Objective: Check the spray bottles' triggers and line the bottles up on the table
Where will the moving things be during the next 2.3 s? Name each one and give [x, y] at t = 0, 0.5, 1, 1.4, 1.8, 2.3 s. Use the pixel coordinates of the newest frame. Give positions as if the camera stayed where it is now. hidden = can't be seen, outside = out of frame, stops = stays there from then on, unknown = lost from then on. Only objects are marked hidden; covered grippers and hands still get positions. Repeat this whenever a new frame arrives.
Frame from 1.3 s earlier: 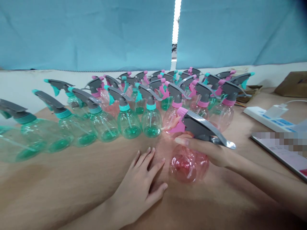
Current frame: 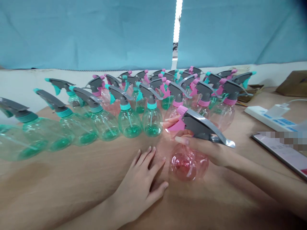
pink spray bottle with grey head: [190, 151] [190, 152] [190, 152] [190, 152] [190, 155] [216, 156]

